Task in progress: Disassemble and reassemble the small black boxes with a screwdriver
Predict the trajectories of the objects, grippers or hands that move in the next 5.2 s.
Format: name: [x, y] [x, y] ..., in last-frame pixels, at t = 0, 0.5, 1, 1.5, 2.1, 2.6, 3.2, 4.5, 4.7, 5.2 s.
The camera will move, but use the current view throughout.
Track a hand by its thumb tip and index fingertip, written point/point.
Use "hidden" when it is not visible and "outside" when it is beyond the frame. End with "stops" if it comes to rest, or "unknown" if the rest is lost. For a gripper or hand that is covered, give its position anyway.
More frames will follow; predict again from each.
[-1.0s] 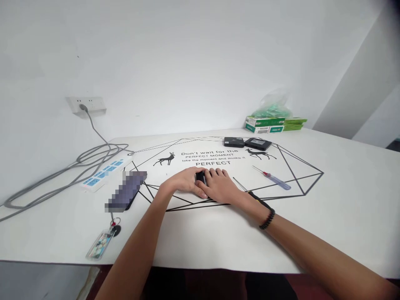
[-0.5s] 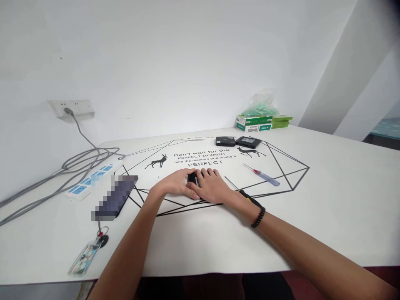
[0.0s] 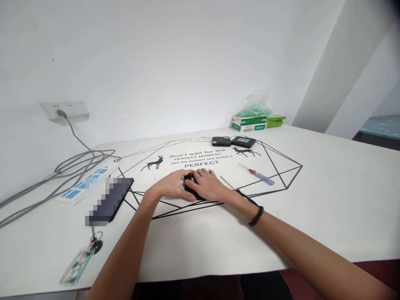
black and yellow screwdriver: [242, 194] [252, 198] [236, 163] [228, 157] [224, 159] [224, 158] [222, 158] [216, 168] [217, 167] [195, 164]
left hand: [196, 201]/[198, 176] [205, 195]/[200, 174] [200, 184]/[199, 173] [181, 176]/[184, 176] [185, 173]/[186, 176] [192, 181]/[191, 185] [192, 189]/[192, 190] [189, 178]/[191, 174] stops
right hand: [187, 178]/[191, 176] [234, 199]/[242, 189] [229, 165]/[226, 168] [222, 161]/[218, 157] [219, 163]/[217, 163] [220, 162]/[217, 163] [218, 164]/[216, 162] [208, 167]/[209, 173] [210, 167]/[210, 173] [200, 170]/[190, 173]

